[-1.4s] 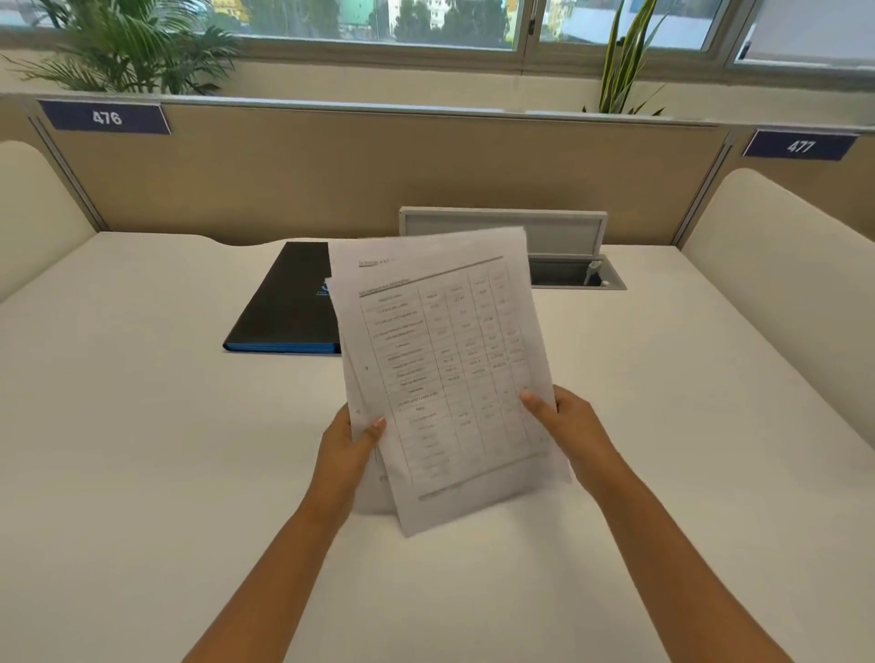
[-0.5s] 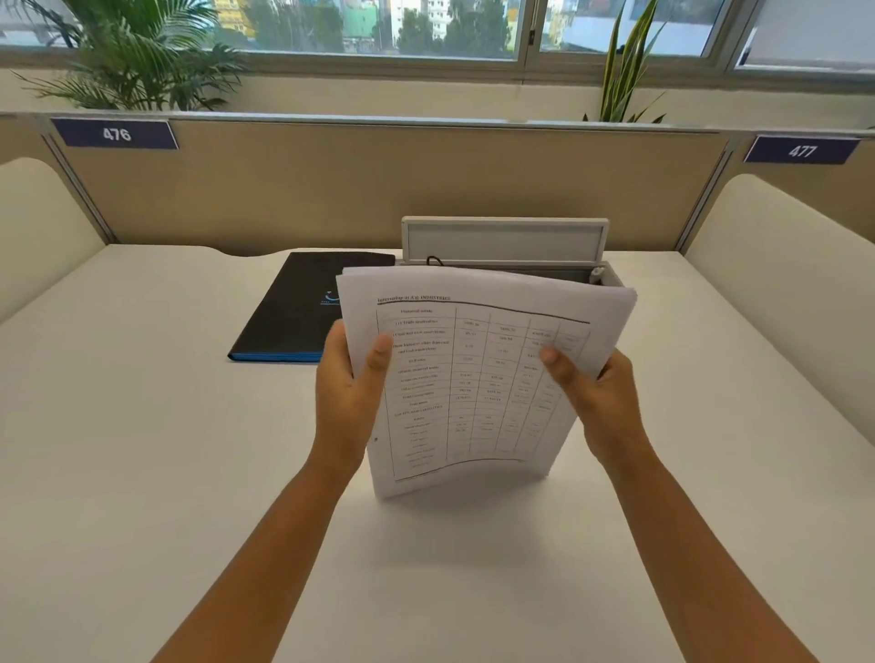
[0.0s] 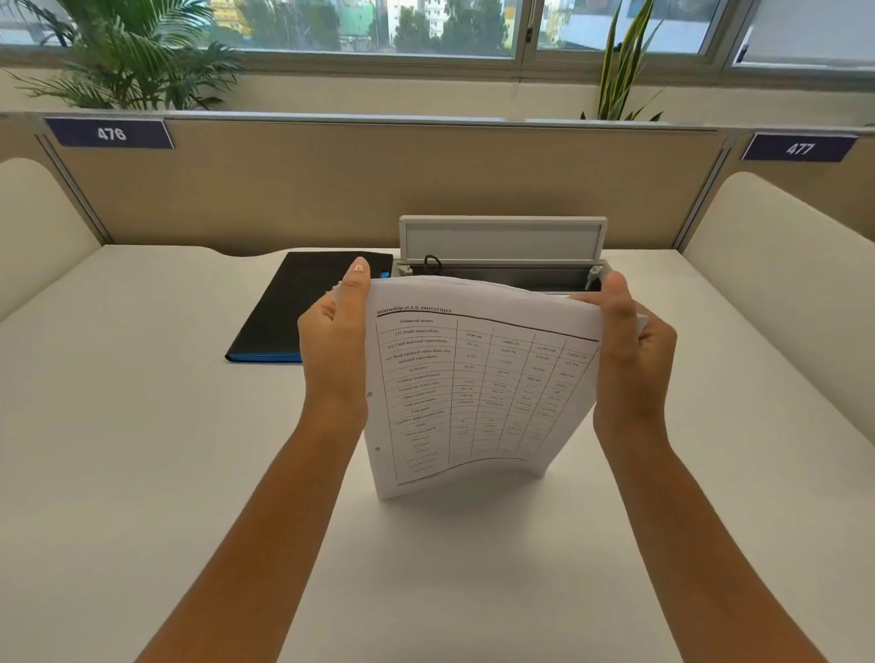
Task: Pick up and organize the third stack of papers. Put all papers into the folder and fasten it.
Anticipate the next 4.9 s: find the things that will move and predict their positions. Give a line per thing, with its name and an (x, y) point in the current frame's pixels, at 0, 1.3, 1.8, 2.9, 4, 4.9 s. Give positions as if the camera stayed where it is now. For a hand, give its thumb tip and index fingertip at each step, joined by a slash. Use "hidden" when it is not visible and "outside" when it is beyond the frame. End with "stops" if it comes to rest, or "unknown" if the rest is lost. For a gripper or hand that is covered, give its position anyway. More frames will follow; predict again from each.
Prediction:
stack of printed white papers: (476, 383) (481, 370) (464, 408) (546, 377) stops
black and blue smiley folder: (290, 303) (290, 303) (290, 303) (290, 303) (328, 304) (338, 350)
left hand: (355, 259)/(392, 295) (422, 438)/(408, 411) (417, 435)/(391, 422) (360, 388)/(350, 367) (373, 369)/(372, 336) (400, 404)/(380, 360)
right hand: (612, 276)/(557, 301) (509, 427)/(517, 406) (499, 438)/(515, 425) (604, 393)/(620, 405) (629, 414)/(621, 429) (630, 416)/(628, 425)

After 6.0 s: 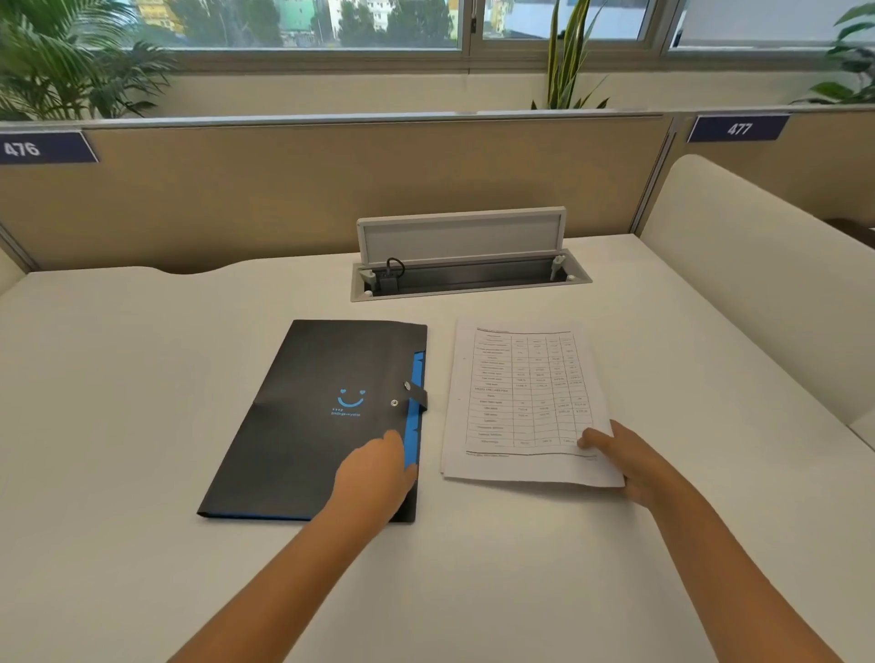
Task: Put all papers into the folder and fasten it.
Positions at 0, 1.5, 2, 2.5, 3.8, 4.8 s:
stack of printed white papers: (525, 399) (540, 365) (539, 368) (528, 354) (506, 418) (479, 413)
black and blue smiley folder: (331, 413) (327, 412) (327, 412) (327, 412) (318, 409) (355, 426)
left hand: (407, 458)/(392, 447) (482, 425)/(478, 391) (477, 371)/(465, 336) (465, 400)/(462, 378) (350, 411)/(357, 380) (408, 418)/(414, 410)
right hand: (577, 442)/(573, 427) (562, 430)/(557, 385) (576, 398)/(580, 347) (552, 411)/(553, 368) (560, 464)/(536, 439) (508, 453)/(492, 425)

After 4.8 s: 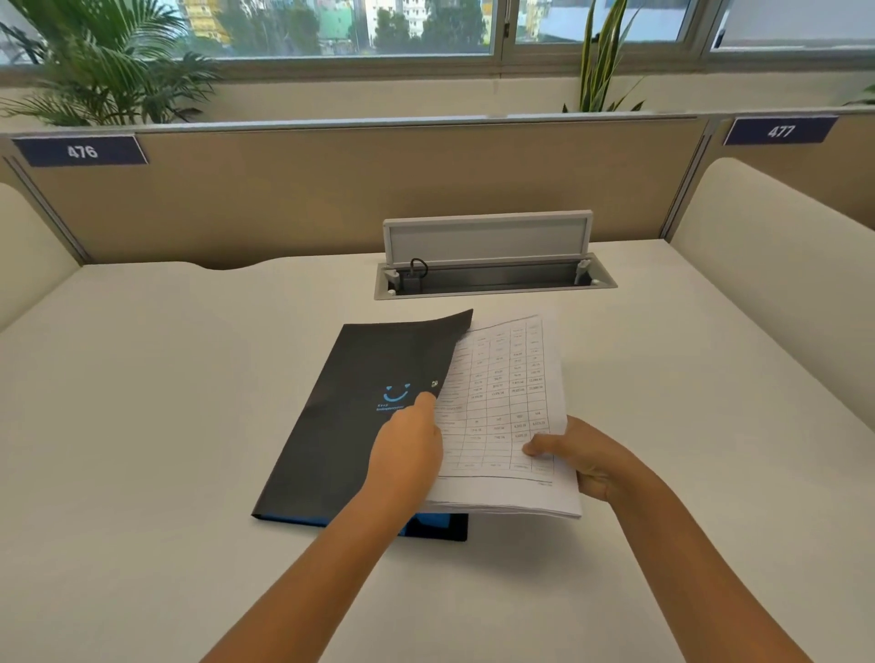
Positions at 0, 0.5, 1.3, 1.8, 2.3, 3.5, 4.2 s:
stack of printed white papers: (495, 413) (496, 389) (500, 389) (500, 384) (502, 374) (492, 386) (461, 412)
black and blue smiley folder: (372, 417) (411, 440) (422, 445) (422, 443) (427, 444) (404, 439) (369, 445)
left hand: (423, 413)/(430, 406) (466, 448)/(459, 409) (344, 426)/(323, 425) (344, 430)/(331, 414) (343, 430)/(336, 413) (498, 420)/(449, 377) (431, 462)/(406, 410)
right hand: (521, 452)/(507, 425) (446, 449)/(442, 453) (499, 401)/(485, 409) (495, 409)/(506, 391) (493, 400)/(504, 372) (480, 390)/(491, 371) (455, 426)/(471, 395)

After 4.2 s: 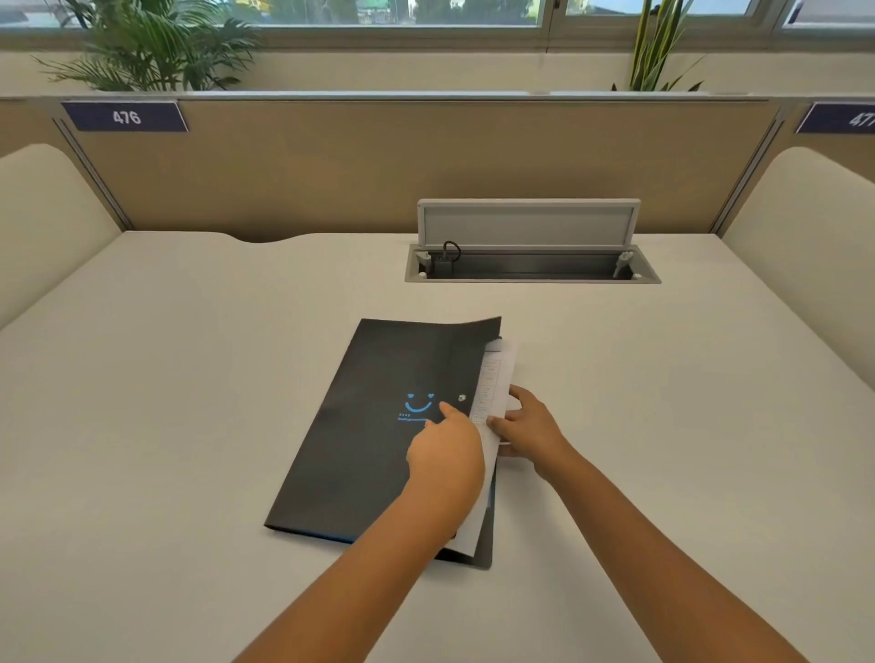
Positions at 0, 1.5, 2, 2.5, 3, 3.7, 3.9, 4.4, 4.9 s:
black and blue smiley folder: (396, 431) (433, 443) (441, 448) (440, 447) (441, 448) (441, 448) (441, 448) (442, 460) (385, 398)
left hand: (457, 452)/(433, 397) (356, 403)/(344, 394) (368, 417)/(346, 395) (381, 428)/(347, 393) (381, 427)/(348, 395) (382, 429)/(349, 396) (377, 427)/(350, 403) (371, 437)/(371, 448) (251, 406)/(314, 408)
right hand: (482, 417)/(501, 387) (503, 399)/(499, 400) (515, 393)/(503, 391) (554, 390)/(545, 384) (505, 415)/(511, 406) (497, 416)/(511, 401) (497, 414)/(516, 396) (507, 406)/(530, 388) (456, 424)/(451, 416)

